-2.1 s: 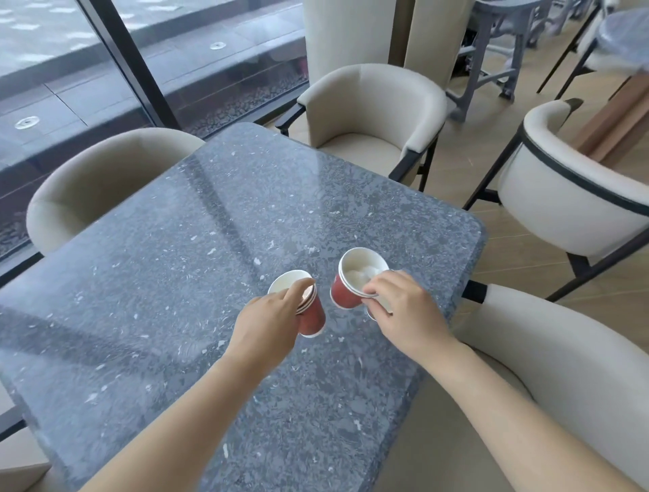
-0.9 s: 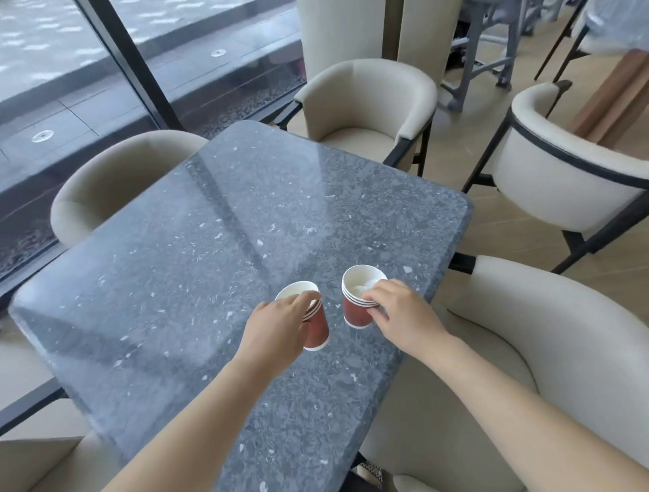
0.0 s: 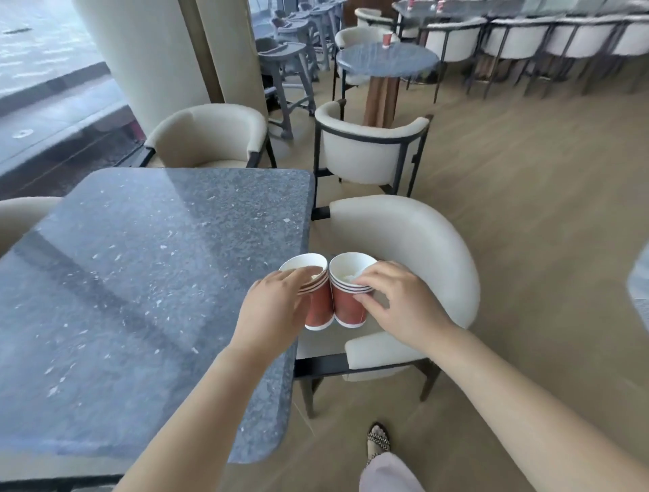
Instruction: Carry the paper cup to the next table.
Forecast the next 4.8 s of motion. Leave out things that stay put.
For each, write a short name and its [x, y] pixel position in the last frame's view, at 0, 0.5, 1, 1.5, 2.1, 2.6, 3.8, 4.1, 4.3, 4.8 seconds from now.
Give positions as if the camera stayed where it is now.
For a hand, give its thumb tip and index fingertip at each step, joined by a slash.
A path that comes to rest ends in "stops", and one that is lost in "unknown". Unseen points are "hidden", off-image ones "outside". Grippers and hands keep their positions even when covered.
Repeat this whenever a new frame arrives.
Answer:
stack of red paper cups: [313, 291] [487, 270] outside outside outside outside [558, 41] [524, 43] [508, 39] [479, 22]
stack of red paper cups: [351, 289] [532, 283] outside outside outside outside [572, 43] [536, 43] [518, 40] [488, 23]
left hand: [302, 295]/[319, 269] [476, 272]/[501, 253] outside outside outside outside [557, 43]/[559, 39] [523, 45]/[525, 41] [507, 41]/[509, 37] [478, 24]/[479, 22]
right hand: [359, 295]/[352, 284] [546, 293]/[542, 281] outside outside outside outside [575, 45]/[574, 40] [539, 45]/[538, 41] [521, 43]/[519, 39] [492, 25]/[490, 22]

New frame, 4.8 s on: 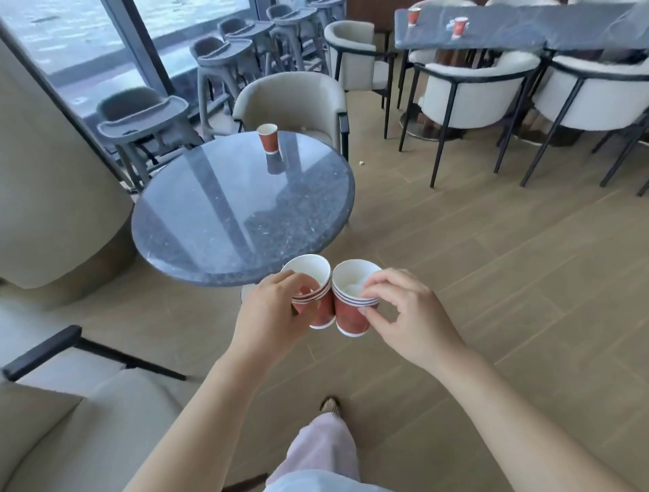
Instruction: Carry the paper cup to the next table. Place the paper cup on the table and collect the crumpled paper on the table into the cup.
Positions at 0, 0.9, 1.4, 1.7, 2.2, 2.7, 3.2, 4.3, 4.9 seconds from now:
stack of red paper cups: [314, 290] [300, 153] [306, 137] [309, 131] [287, 120] [262, 111] [266, 134] [282, 150] [279, 148]
stack of red paper cups: [355, 296] [328, 148] [323, 128] [321, 126] [313, 127] [292, 115] [287, 123] [288, 141] [288, 138]
left hand: [310, 301]/[314, 293] [300, 147]/[299, 141] [315, 124]/[311, 121] [316, 112]/[313, 112] [297, 105]/[294, 102] [276, 93]/[272, 91] [276, 115]/[271, 114] [293, 130]/[289, 131] [325, 122]/[319, 125]
right hand: [367, 309]/[361, 299] [332, 144]/[336, 138] [334, 116]/[333, 112] [334, 114]/[334, 109] [323, 112]/[320, 109] [304, 99]/[301, 96] [298, 105]/[295, 104] [300, 121]/[295, 123] [332, 117]/[327, 118]

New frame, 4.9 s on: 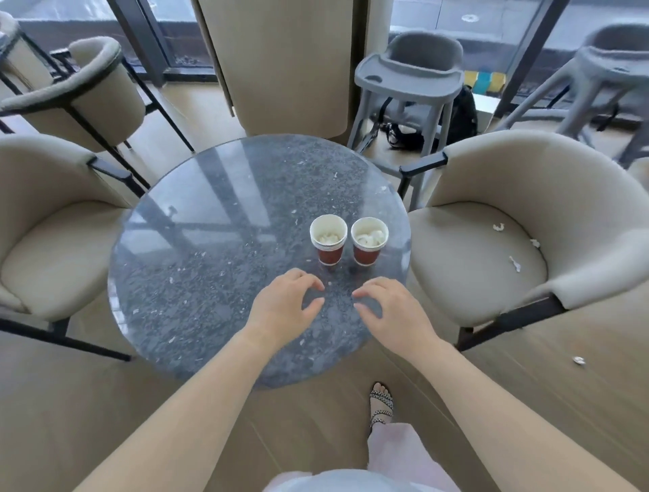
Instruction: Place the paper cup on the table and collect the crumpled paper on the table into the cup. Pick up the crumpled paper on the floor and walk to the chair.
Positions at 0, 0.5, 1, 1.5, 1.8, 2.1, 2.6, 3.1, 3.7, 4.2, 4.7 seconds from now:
small crumpled paper scrap: hidden [328, 365] [328, 365] [328, 365] [328, 365] [328, 365] hidden hidden [380, 377] [484, 411] outside
left hand: [322, 296]/[322, 287] [285, 433]/[291, 412] [374, 482]/[374, 460] [376, 428]/[375, 418] [378, 411]/[377, 403] [369, 397]/[368, 391] [342, 377]/[342, 369] [337, 379]/[340, 370] [379, 382]/[388, 378] [483, 417]/[496, 413] outside
right hand: [359, 304]/[356, 295] [338, 459]/[338, 442] outside [404, 447]/[403, 436] [391, 423]/[390, 416] [381, 403]/[381, 397] [368, 397]/[368, 391] [375, 400]/[376, 394] [396, 395]/[397, 389] [483, 430]/[485, 417] outside

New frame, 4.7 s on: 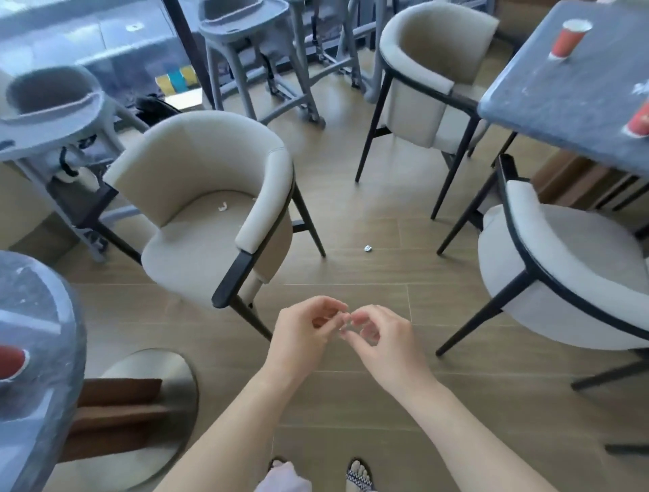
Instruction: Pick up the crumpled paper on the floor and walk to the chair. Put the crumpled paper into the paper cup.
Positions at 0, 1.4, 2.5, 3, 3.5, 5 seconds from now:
small crumpled paper scrap: [339, 323] [360, 218] [376, 112] [374, 38] hidden outside
crumpled white paper ball: [367, 248] [369, 246] [375, 178] [354, 129] [275, 151] outside
left hand: [344, 318]/[348, 314] [361, 230]/[362, 230] [374, 147]/[374, 144] [365, 83]/[361, 83] [278, 106]/[272, 111] outside
right hand: [341, 333]/[348, 328] [370, 235]/[369, 231] [378, 151]/[376, 146] [363, 92]/[356, 82] [273, 116]/[273, 115] outside

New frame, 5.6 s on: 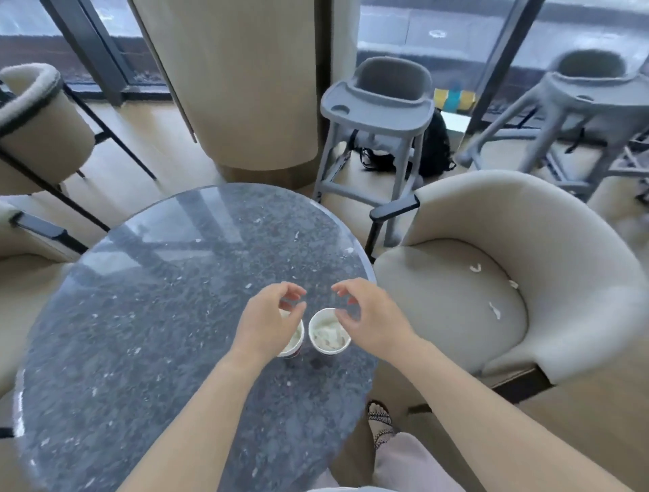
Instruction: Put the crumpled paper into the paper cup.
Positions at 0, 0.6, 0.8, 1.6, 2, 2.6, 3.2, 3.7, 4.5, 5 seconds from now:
curled white paper scrap: [476, 268] [476, 268] [476, 268] [476, 268] [478, 273] [476, 277] [475, 280] [474, 277] [538, 250] [565, 278]
twisted white paper strip: [495, 310] [495, 310] [493, 312] [488, 316] [486, 317] [493, 300] [484, 298] [491, 293] [562, 254] [608, 288]
small white paper wad: [513, 284] [513, 284] [513, 284] [513, 284] [513, 284] [519, 284] [503, 286] [504, 288] [575, 256] [620, 296]
left hand: [303, 305]/[307, 297] [457, 299]/[459, 295] [500, 284]/[499, 279] [498, 263]/[501, 258] [479, 277]/[488, 272] [484, 273]/[489, 275] [476, 274]/[482, 275] [479, 270]/[482, 271] [554, 244]/[561, 243] [582, 278]/[594, 279]
right hand: [335, 310]/[332, 288] [475, 323]/[470, 305] [517, 306]/[512, 292] [511, 282]/[510, 274] [495, 306]/[497, 300] [505, 288]/[503, 289] [496, 289]/[496, 290] [505, 284]/[500, 284] [576, 247]/[569, 245] [623, 286]/[611, 282]

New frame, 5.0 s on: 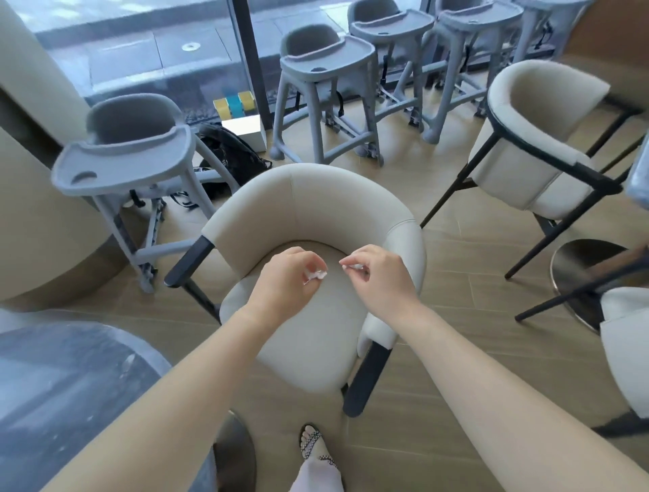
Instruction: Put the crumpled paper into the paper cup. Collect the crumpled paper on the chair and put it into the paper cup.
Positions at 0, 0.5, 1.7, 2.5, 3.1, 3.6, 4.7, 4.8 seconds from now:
curled white paper scrap: [317, 275] [270, 438] outside hidden hidden hidden hidden hidden
twisted white paper strip: [347, 267] [302, 426] outside hidden hidden hidden hidden hidden
small white paper wad: [359, 268] [322, 431] outside hidden hidden hidden hidden hidden
left hand: [317, 277]/[324, 273] [276, 438]/[281, 427] outside outside outside outside outside outside
right hand: [348, 265]/[339, 266] [303, 429]/[291, 426] outside outside outside outside outside outside

